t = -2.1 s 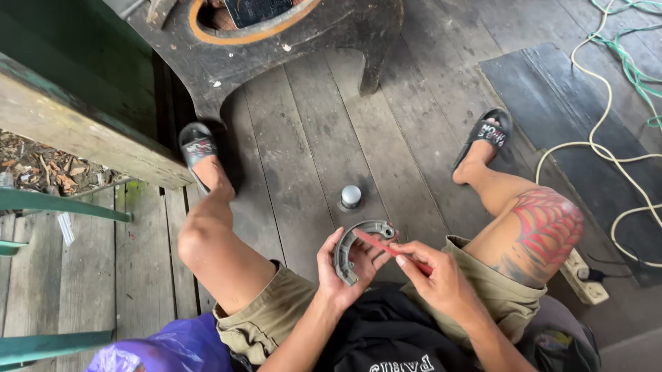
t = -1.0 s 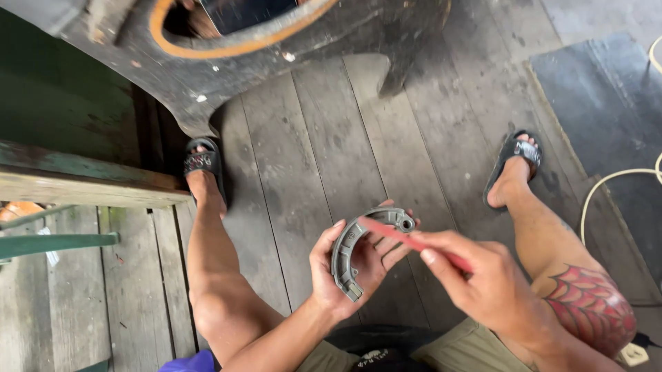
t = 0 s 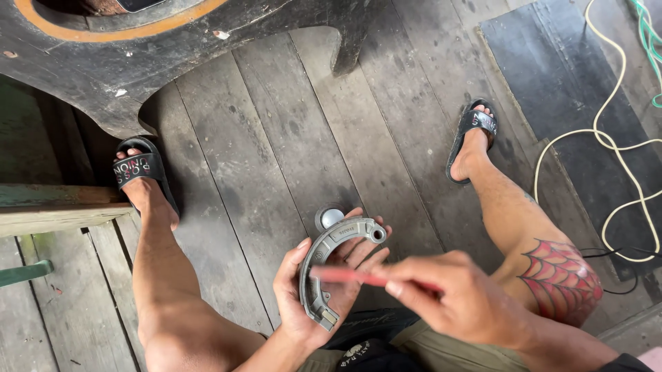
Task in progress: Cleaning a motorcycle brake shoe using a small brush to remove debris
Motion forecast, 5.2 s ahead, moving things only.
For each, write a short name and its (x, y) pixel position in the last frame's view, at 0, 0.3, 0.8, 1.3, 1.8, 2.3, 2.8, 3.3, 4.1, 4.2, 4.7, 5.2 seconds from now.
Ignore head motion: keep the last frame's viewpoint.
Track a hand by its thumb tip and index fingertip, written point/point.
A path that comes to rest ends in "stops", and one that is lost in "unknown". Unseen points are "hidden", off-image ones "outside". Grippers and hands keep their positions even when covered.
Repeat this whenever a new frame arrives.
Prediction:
curved metal brake shoe: (319, 249) (319, 247) (316, 248) (312, 250) (299, 252) (302, 253) (303, 255) (315, 271) (295, 256) (294, 256) (300, 269) (296, 267)
small red brush: (376, 280) (379, 274) (383, 258) (379, 266) (362, 292) (368, 277) (388, 250) (386, 273) (428, 224) (438, 225) (449, 252) (447, 249)
left hand: (306, 243)/(359, 213) (308, 240)/(361, 211) (306, 240)/(358, 214) (300, 247)/(353, 219) (287, 247)/(342, 213) (290, 245)/(344, 216) (292, 248)/(343, 217) (307, 257)/(362, 234) (294, 244)/(323, 230) (293, 242)/(321, 231) (302, 255)/(306, 283) (293, 252)/(309, 285)
right hand: (391, 288)/(375, 276) (391, 282)/(380, 272) (397, 265)/(383, 251) (392, 273)/(379, 260) (374, 297)/(363, 289) (381, 290)/(368, 275) (400, 258)/(393, 244) (399, 282)/(387, 267) (442, 232)/(441, 213) (455, 229)/(454, 215) (455, 255)/(452, 243) (454, 252)/(452, 242)

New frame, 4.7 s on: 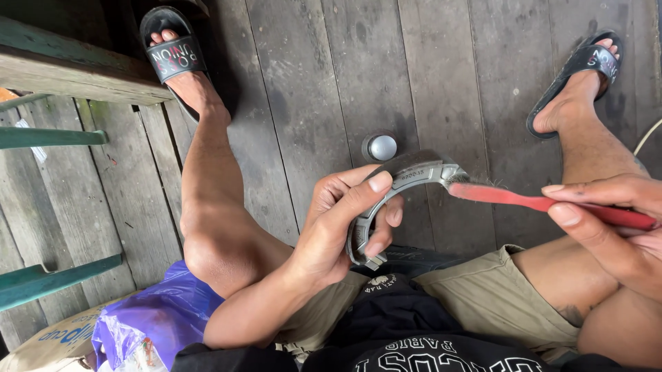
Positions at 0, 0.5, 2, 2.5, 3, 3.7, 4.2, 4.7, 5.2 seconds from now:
curved metal brake shoe: (379, 194) (376, 191) (384, 176) (369, 175) (385, 178) (386, 175) (390, 176) (376, 166) (359, 154)
small red brush: (546, 205) (546, 201) (556, 171) (563, 189) (470, 209) (467, 220) (463, 233) (468, 242) (471, 221)
left hand: (386, 177)/(383, 211) (377, 172)/(386, 214) (397, 184)/(405, 172) (361, 155)/(388, 195) (379, 163)/(419, 168) (382, 158)/(418, 153) (390, 160)/(420, 151) (373, 153)/(406, 147) (345, 146)/(385, 137)
right hand: (556, 210)/(555, 195) (556, 206)/(556, 194) (559, 180)/(566, 168) (587, 195)/(582, 179) (493, 212)/(478, 201) (489, 218)/(471, 212) (488, 231)/(468, 224) (479, 248)/(467, 223) (475, 223)/(471, 203)

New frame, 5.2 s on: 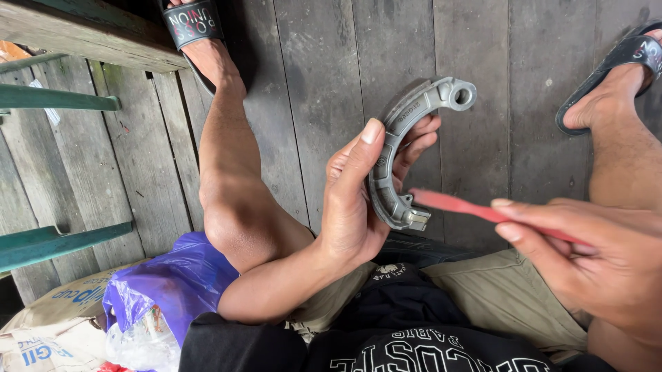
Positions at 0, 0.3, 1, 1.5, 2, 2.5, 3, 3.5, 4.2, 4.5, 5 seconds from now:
curved metal brake shoe: (389, 137) (399, 150) (429, 176) (427, 168) (425, 169) (420, 163) (420, 163) (418, 159) (414, 160) (412, 163) (389, 148)
small red brush: (500, 217) (497, 226) (508, 225) (501, 229) (497, 222) (500, 223) (495, 222) (491, 229) (490, 228) (490, 226) (503, 224)
left hand: (376, 128)/(419, 120) (391, 131)/(436, 135) (440, 156)/(471, 165) (431, 145)/(465, 154) (431, 147)/(465, 155) (425, 140)/(461, 150) (425, 140)/(458, 148) (422, 136)/(454, 146) (418, 137)/(450, 148) (413, 136)/(453, 151) (376, 123)/(436, 139)
right hand: (503, 219)/(502, 198) (505, 228)/(504, 208) (519, 233)/(509, 208) (514, 236)/(503, 213) (514, 229)/(503, 207) (513, 233)/(509, 210) (508, 227)/(502, 209) (504, 233)/(498, 222) (501, 237)/(495, 220) (502, 234)/(494, 217) (518, 237)/(506, 210)

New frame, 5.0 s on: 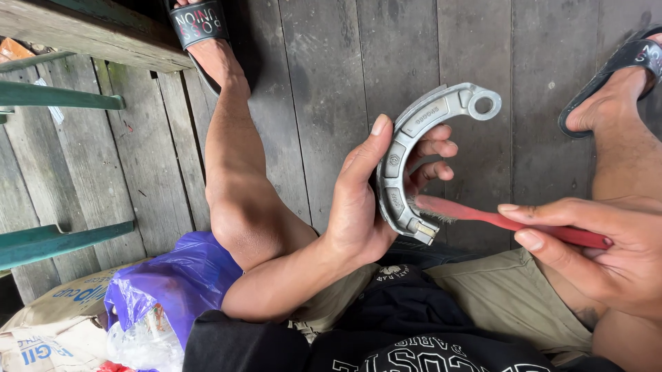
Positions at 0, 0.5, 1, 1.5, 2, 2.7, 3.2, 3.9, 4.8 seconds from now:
curved metal brake shoe: (398, 144) (397, 143) (400, 143) (406, 145) (405, 147) (426, 167) (431, 166) (441, 156) (419, 163)
small red brush: (510, 222) (519, 225) (514, 225) (515, 230) (563, 202) (521, 209) (512, 219) (549, 201) (476, 223)
left hand: (385, 119)/(445, 136) (380, 124)/(435, 131) (384, 129)/(428, 130) (392, 131)/(433, 133) (391, 128)/(439, 136) (425, 147)/(467, 148) (428, 152)/(466, 157) (433, 163)/(467, 163) (411, 142)/(452, 156)
right hand: (525, 235)/(513, 208) (534, 243)/(523, 214) (524, 239)/(512, 208) (524, 236)/(511, 211) (573, 224)/(575, 189) (529, 222)/(527, 193) (520, 229)/(519, 204) (595, 176)/(574, 201) (486, 240)/(472, 216)

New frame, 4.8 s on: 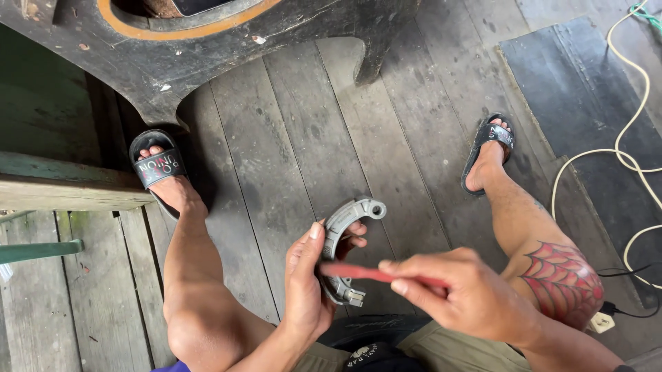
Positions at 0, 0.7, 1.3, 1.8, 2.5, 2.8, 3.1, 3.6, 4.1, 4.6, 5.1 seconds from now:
small red brush: (385, 276) (399, 251) (397, 259) (399, 275) (392, 283) (393, 283) (394, 286) (393, 270) (412, 230) (398, 286) (395, 268)
right hand: (396, 288)/(381, 271) (414, 263)/(402, 243) (412, 270)/(401, 254) (413, 283)/(398, 267) (408, 292)/(390, 276) (408, 291)/(391, 276) (409, 295)/(390, 280) (405, 278)/(390, 262) (430, 240)/(423, 222) (411, 292)/(393, 278) (409, 275)/(394, 257)

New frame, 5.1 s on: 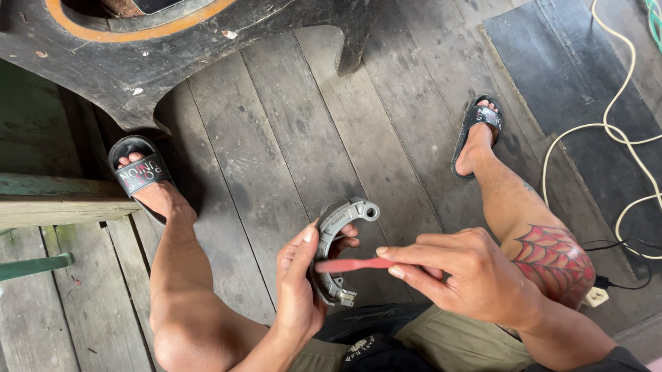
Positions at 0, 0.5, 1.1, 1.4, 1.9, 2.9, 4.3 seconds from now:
small red brush: (381, 263) (402, 220) (382, 267) (381, 264) (389, 247) (386, 239) (380, 241)
left hand: (313, 230)/(347, 230) (300, 233)/(335, 226) (312, 229)/(345, 226) (311, 227)/(344, 228) (312, 226)/(355, 239) (308, 230)/(342, 236) (302, 230)/(339, 235)
right hand: (396, 270)/(378, 252) (422, 228)/(414, 209) (396, 277)/(382, 261) (394, 276)/(382, 260) (404, 259)/(390, 237) (404, 248)/(393, 231) (400, 251)/(392, 233)

